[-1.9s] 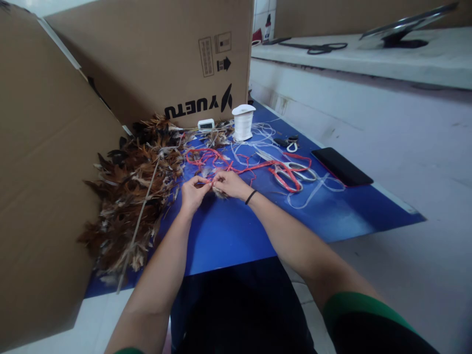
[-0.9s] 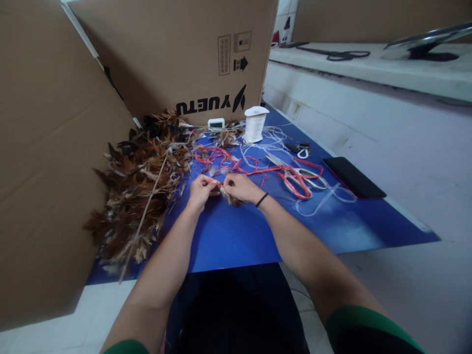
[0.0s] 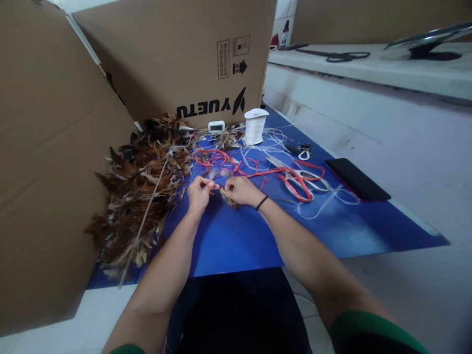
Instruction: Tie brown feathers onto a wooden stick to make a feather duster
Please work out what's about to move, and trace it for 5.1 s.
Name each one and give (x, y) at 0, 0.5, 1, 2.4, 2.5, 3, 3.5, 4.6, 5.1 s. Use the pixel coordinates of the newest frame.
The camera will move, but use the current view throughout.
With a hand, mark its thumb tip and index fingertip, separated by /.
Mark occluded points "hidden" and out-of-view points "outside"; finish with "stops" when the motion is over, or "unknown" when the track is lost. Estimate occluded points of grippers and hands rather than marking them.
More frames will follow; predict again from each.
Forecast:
small brown feather bunch: (231, 202) (229, 199) (228, 199) (186, 161) (190, 160) (193, 164) (201, 165) stops
left hand: (214, 182)/(211, 184) (223, 186)/(220, 183) (221, 187)/(218, 182) (200, 176)/(191, 172) (199, 177)/(190, 173) (203, 178)/(196, 175) (209, 180)/(201, 177) (211, 181)/(204, 177) (211, 181)/(205, 178)
right hand: (225, 191)/(227, 194) (225, 188)/(224, 188) (231, 182)/(224, 177) (230, 180)/(226, 181) (226, 182)/(224, 181) (330, 181)/(322, 179) (291, 169)/(293, 172) (307, 175)/(310, 175) (326, 196)/(324, 200)

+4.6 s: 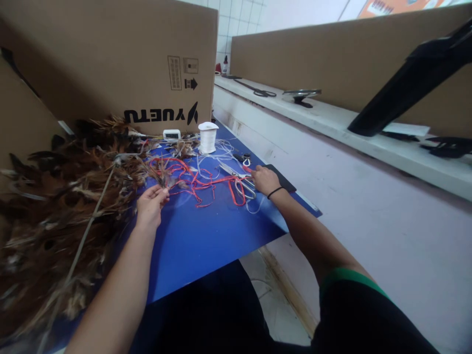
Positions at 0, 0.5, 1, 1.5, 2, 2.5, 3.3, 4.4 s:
small brown feather bunch: (162, 177) (162, 176) (163, 177) (161, 176) (161, 176) (149, 170) (137, 162) (154, 168)
large silver scissors: (240, 178) (240, 178) (242, 180) (254, 164) (278, 132) (200, 202) (183, 230) (186, 219)
left hand: (170, 190)/(162, 187) (171, 191)/(164, 188) (171, 191)/(164, 188) (171, 191)/(164, 188) (170, 191)/(163, 188) (158, 184)/(151, 183) (153, 182)/(146, 178) (166, 184)/(158, 182)
right hand: (250, 178)/(252, 178) (263, 194)/(263, 197) (246, 187)/(245, 185) (258, 168)/(258, 170) (273, 152)/(275, 146) (206, 219)/(196, 191) (186, 224)/(176, 230) (187, 208)/(175, 216)

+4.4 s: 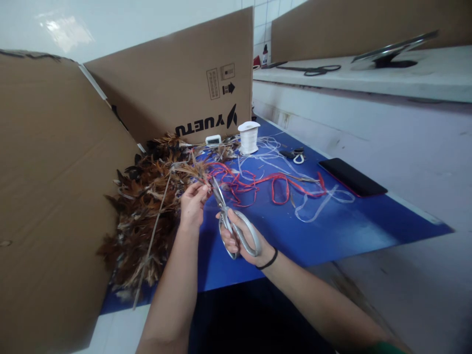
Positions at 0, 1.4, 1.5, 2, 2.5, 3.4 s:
large silver scissors: (229, 219) (233, 220) (233, 220) (236, 218) (261, 213) (271, 219)
right hand: (229, 209)/(219, 216) (234, 208)/(223, 220) (234, 208)/(223, 220) (238, 206)/(224, 218) (251, 218)/(254, 215) (224, 203)/(224, 204)

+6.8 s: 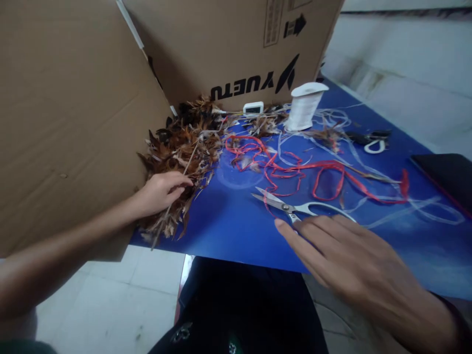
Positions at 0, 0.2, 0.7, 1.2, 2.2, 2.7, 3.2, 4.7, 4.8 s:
small brown feather bunch: hidden hidden hidden hidden hidden (192, 174) (229, 160) (230, 166) (232, 166)
left hand: (185, 189)/(194, 185) (174, 217)/(182, 210) (161, 221)/(174, 217) (164, 227)/(164, 222) (161, 225)/(162, 226) (194, 185)/(188, 189) (233, 175)/(233, 177) (231, 177)/(230, 181) (232, 177)/(231, 181)
right hand: (311, 260)/(286, 242) (293, 234)/(278, 221) (310, 226)/(290, 215) (290, 231)/(281, 219) (203, 225)/(203, 228) (230, 186)/(228, 188) (243, 188)/(237, 191) (283, 182)/(284, 171) (265, 181)/(266, 171)

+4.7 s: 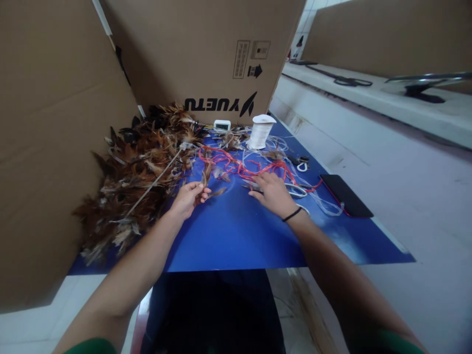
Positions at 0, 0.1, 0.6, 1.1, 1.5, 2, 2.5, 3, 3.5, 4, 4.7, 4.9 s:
small brown feather bunch: (206, 174) (208, 174) (218, 179) (218, 179) (215, 178) (215, 178) (217, 178) (213, 176) (215, 177) (213, 176) (216, 179) (215, 179)
left hand: (207, 185)/(206, 188) (209, 185)/(207, 189) (215, 188)/(211, 191) (213, 189)/(212, 193) (215, 190)/(212, 194) (215, 189)/(212, 196) (216, 190)/(214, 199) (213, 188)/(213, 195) (215, 189)/(216, 197) (214, 187)/(214, 194) (216, 192)/(216, 199) (216, 192)/(218, 196)
right hand: (250, 190)/(250, 181) (237, 189)/(237, 180) (213, 186)/(218, 191) (215, 188)/(220, 191) (213, 189)/(217, 190) (214, 188)/(217, 190) (215, 188)/(218, 191) (218, 183)/(218, 183) (216, 193)/(210, 184) (216, 187)/(219, 186) stops

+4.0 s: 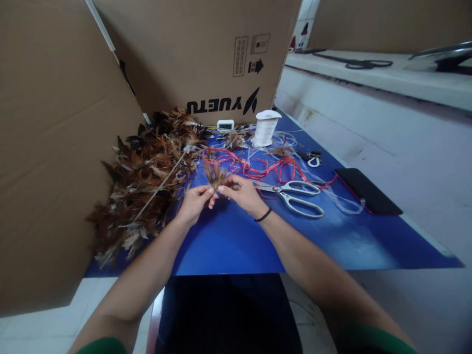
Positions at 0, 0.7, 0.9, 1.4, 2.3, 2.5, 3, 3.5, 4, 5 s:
small brown feather bunch: (215, 178) (219, 181) (218, 181) (217, 181) (220, 180) (221, 179) (228, 180) (228, 188) (234, 183) (236, 182)
right hand: (219, 189)/(223, 188) (221, 188)/(222, 188) (222, 188)/(222, 187) (223, 188)/(222, 189) (218, 191)/(221, 195) (218, 190)/(220, 192) (217, 188)/(222, 194) (228, 198)/(231, 201) (223, 194)/(228, 198) (225, 195)/(229, 197)

